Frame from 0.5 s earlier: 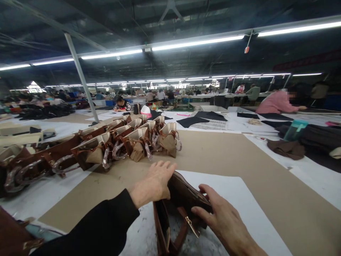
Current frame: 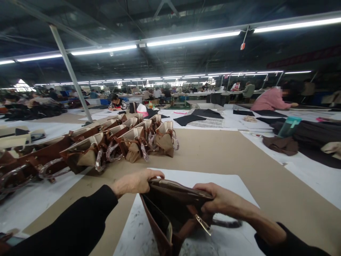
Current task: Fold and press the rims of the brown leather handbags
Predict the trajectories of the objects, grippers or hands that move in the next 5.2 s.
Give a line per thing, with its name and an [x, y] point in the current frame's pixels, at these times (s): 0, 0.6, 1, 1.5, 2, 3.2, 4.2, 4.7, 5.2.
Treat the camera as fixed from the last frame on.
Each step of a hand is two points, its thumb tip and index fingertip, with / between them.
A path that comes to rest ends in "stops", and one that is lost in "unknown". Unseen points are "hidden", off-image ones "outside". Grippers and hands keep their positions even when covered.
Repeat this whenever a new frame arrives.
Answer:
brown leather handbag: [175, 213] [174, 214] [177, 217] [192, 231] [189, 235] [184, 231] [182, 226] [182, 223] [182, 222]
left hand: [147, 191]/[165, 183] [145, 209]/[163, 204] [149, 204]/[166, 194] [174, 235]/[189, 205] [179, 206]/[178, 213] [175, 204]/[177, 213] [172, 199]/[171, 204] [171, 195]/[170, 199] [169, 194]/[170, 197]
right hand: [208, 216]/[192, 205] [204, 203]/[191, 193] [204, 204]/[194, 199] [209, 215]/[198, 207] [205, 215]/[201, 207] [205, 204]/[199, 207] [202, 197]/[199, 200] [200, 193]/[200, 199] [199, 192]/[201, 200]

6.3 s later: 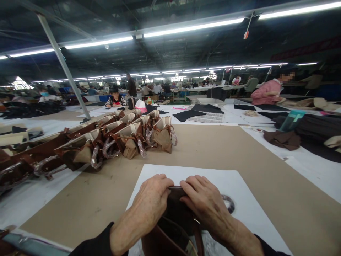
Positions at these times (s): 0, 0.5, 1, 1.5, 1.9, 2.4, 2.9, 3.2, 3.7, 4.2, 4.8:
brown leather handbag: [175, 224] [174, 226] [178, 222] [179, 220] [179, 221] [177, 226] [172, 227] [175, 229] [188, 242] [181, 247] [188, 242]
left hand: [166, 189]/[173, 195] [171, 192]/[171, 196] [172, 189]/[171, 198] [173, 190]/[170, 200] [175, 192]/[171, 200] [173, 192]/[171, 200] [175, 189]/[173, 200] [169, 202]/[171, 183] [162, 217]/[145, 171] [140, 207]/[155, 203] [158, 205]/[167, 201]
right hand: [184, 194]/[182, 190] [180, 189]/[182, 194] [202, 201]/[195, 185] [200, 196]/[198, 198] [199, 189]/[200, 198] [190, 190]/[192, 194] [178, 190]/[183, 197] [180, 197]/[183, 201] [190, 200]/[198, 213] [197, 213]/[209, 225] [198, 211]/[205, 223]

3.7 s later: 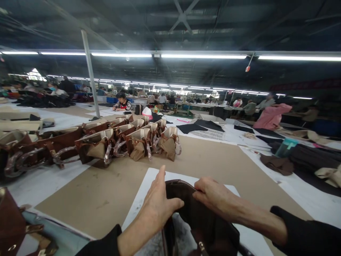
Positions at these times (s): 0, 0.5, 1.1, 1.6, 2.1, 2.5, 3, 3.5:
brown leather handbag: [196, 224] [190, 229] [195, 227] [188, 209] [188, 213] [198, 231] [197, 232] [196, 233]
left hand: [176, 204]/[161, 168] [157, 196]/[168, 195] [171, 196]/[179, 194] [177, 201]/[178, 201] [178, 202]/[174, 200] [177, 195]/[174, 196] stops
right hand: [199, 195]/[205, 204] [203, 206]/[213, 214] [203, 207]/[207, 216] unknown

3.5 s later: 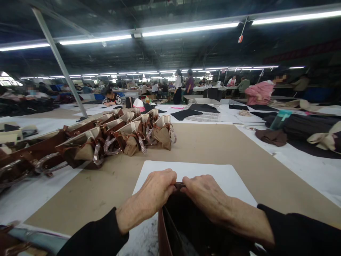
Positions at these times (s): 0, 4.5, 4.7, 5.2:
brown leather handbag: [193, 226] [184, 197] [180, 202] [175, 205]
left hand: [168, 187]/[169, 190] [163, 200]/[160, 181] [154, 197]/[163, 189] [153, 198]/[157, 189]
right hand: [187, 188]/[187, 190] [196, 173]/[185, 170] [205, 179]/[194, 179] [201, 185]/[187, 173]

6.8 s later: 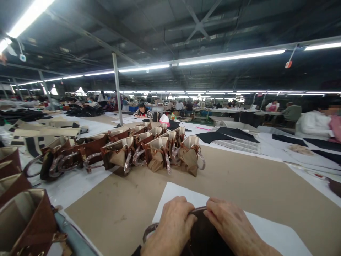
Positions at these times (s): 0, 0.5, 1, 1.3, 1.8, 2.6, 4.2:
brown leather handbag: [201, 236] [199, 233] [206, 247] [210, 252] [209, 250] [208, 252] outside
left hand: [192, 218]/[194, 222] [193, 217]/[196, 222] [188, 216]/[190, 225] [187, 215]/[188, 225] [185, 214]/[188, 222] [200, 208]/[200, 217] [195, 217]/[192, 217]
right hand: [209, 209]/[210, 221] [206, 210]/[208, 223] [218, 227]/[209, 204] [224, 224]/[220, 228] [219, 221]/[218, 229] [218, 217]/[219, 227] [203, 216]/[200, 213]

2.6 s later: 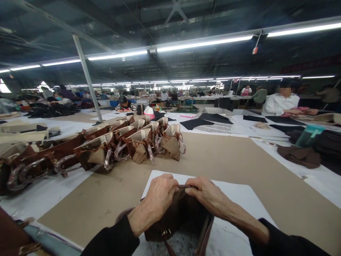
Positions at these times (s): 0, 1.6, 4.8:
brown leather handbag: [180, 220] [179, 229] hidden
left hand: [175, 187]/[176, 194] [169, 196]/[168, 196] unknown
right hand: [189, 191]/[190, 199] [176, 193]/[175, 191] unknown

